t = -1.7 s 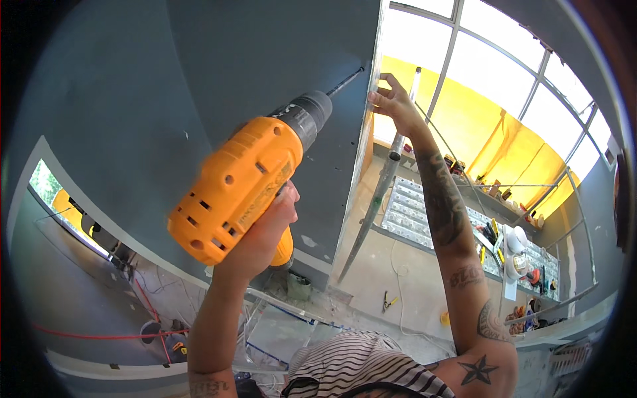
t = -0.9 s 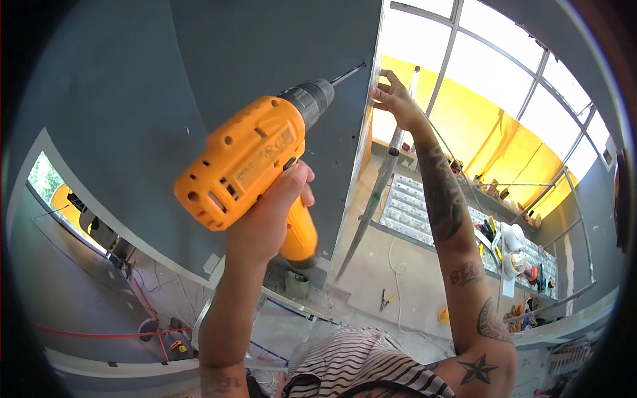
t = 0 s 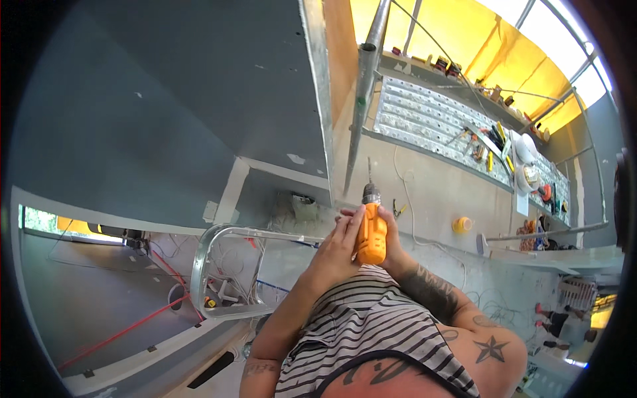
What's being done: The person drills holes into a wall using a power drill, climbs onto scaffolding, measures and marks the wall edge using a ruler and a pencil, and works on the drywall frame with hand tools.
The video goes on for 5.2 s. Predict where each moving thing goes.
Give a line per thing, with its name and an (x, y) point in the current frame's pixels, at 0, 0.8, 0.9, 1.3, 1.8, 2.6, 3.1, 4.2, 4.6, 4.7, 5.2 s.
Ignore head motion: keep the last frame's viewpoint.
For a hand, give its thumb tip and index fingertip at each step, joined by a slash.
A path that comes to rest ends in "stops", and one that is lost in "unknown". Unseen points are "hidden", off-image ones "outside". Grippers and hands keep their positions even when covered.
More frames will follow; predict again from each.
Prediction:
orange cordless drill: (371, 229) (424, 132) (426, 134) (439, 129) (433, 129) stops
left hand: (360, 252)/(360, 209) (211, 267)/(194, 259) (208, 266)/(193, 259) (211, 268)/(199, 261) (218, 252)/(204, 250) (217, 248)/(203, 246) (214, 249)/(197, 241) (212, 263)/(202, 254) (210, 263)/(191, 256) (212, 258)/(192, 251) (217, 255)/(203, 249)
right hand: (381, 204)/(350, 209) (415, 129)/(428, 123) (418, 130)/(431, 121) (430, 124)/(439, 118) (385, 283)/(384, 281) (365, 269)/(372, 271) (360, 236)/(361, 233) (351, 150)/(349, 157) (372, 261)/(374, 259) (383, 264)/(382, 267) (504, 182)/(504, 177)

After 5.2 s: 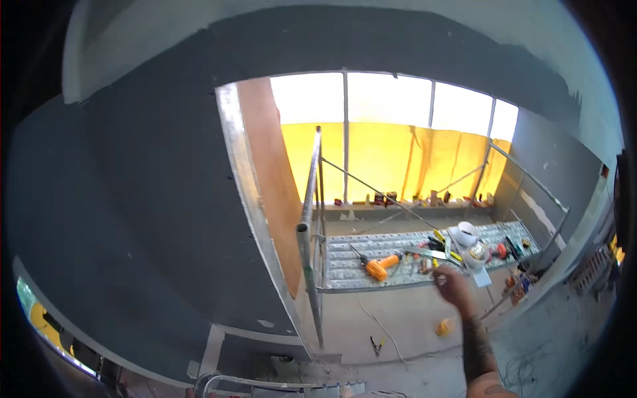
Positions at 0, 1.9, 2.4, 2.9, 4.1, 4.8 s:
left hand: (209, 396)/(195, 392) (298, 222)/(293, 213) (301, 218)/(297, 214) (286, 220)/(286, 207) unknown

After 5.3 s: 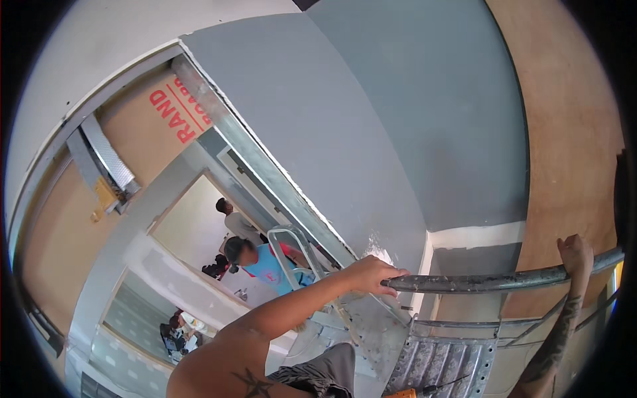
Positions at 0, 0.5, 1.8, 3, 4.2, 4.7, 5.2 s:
left hand: (395, 294)/(408, 271) (395, 295)/(408, 273) (441, 297)/(425, 303) (451, 296)/(434, 307) (451, 280)/(447, 292) (456, 275)/(452, 288) (450, 273)/(444, 283)
right hand: (565, 240)/(571, 243) (561, 238)/(569, 246) (593, 274)/(596, 274) (555, 304)/(548, 290) (482, 308)/(488, 297) (488, 303)/(494, 291) (482, 300)/(485, 291)

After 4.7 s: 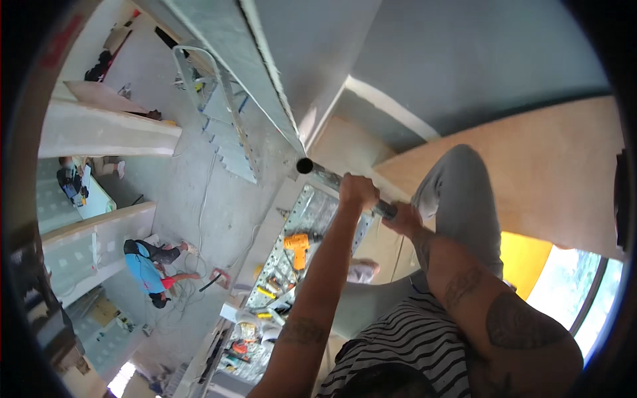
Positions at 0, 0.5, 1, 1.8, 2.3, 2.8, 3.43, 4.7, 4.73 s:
metal L-shaped try square ruler: (279, 301) (279, 301) (279, 301) (279, 301) (278, 297) (279, 278) (277, 257) (240, 186) (240, 173)
yellow pencil: hidden hidden hidden (290, 296) (290, 296) (290, 296) (292, 271) (220, 266) (212, 254)
left hand: (375, 188)/(367, 192) (372, 184)/(363, 186) (346, 293)/(332, 293) (298, 288)/(307, 289) (292, 280)/(296, 288) (318, 279)/(315, 279) (296, 266)/(294, 266) (219, 211)/(218, 193) (204, 198)/(205, 182)
right hand: (386, 221)/(393, 210) (382, 213)/(387, 205) (351, 192)/(351, 187) (329, 166)/(331, 158) (341, 149)/(342, 132) (317, 264)/(294, 243) (300, 243)/(299, 243) (308, 179)/(289, 140) (298, 172)/(281, 133)

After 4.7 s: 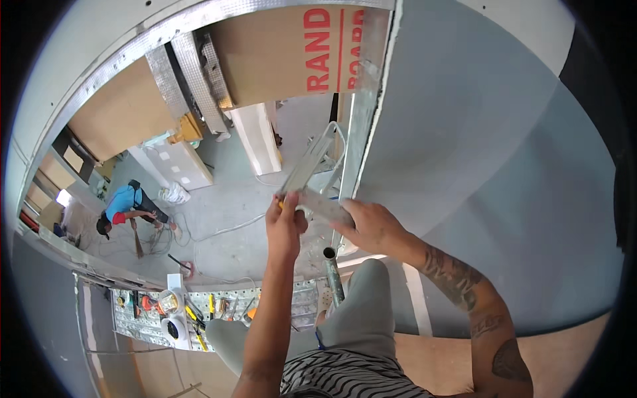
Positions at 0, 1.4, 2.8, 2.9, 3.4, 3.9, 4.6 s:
metal L-shaped try square ruler: (315, 202) (351, 167) (353, 169) (345, 167) (340, 166) (293, 221) (309, 293)
yellow pencil: (281, 204) (330, 114) (338, 114) (330, 112) (333, 111) (263, 202) hidden
left hand: (292, 194)/(297, 192) (346, 111)/(334, 100) (351, 113)/(346, 108) (345, 115)/(334, 103) (346, 113)/(341, 103) (274, 195)/(273, 194) (271, 295)/(265, 281)
right hand: (334, 225)/(343, 208) (416, 57)/(425, 31) (375, 255)/(375, 256) (363, 277)/(363, 276) (360, 280)/(360, 279) (362, 279)/(360, 277) (334, 302)/(329, 290)

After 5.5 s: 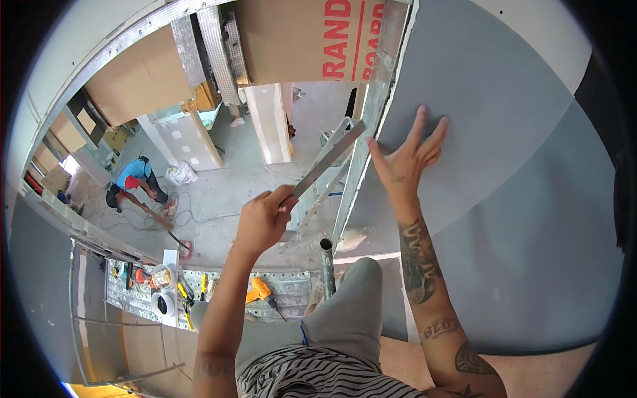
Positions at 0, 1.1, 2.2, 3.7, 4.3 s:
metal L-shaped try square ruler: (320, 167) (355, 187) (327, 240) (348, 263) (307, 266)
yellow pencil: hidden hidden hidden (338, 294) (290, 291)
left hand: (287, 202)/(290, 194) (342, 218)/(345, 197) (329, 265)/(328, 257) (337, 298)/(337, 300) (299, 292)/(297, 281)
right hand: (374, 139)/(421, 108) (366, 143)/(425, 110) (338, 240)/(350, 217) (343, 282)/(339, 289) (298, 246)/(289, 253)

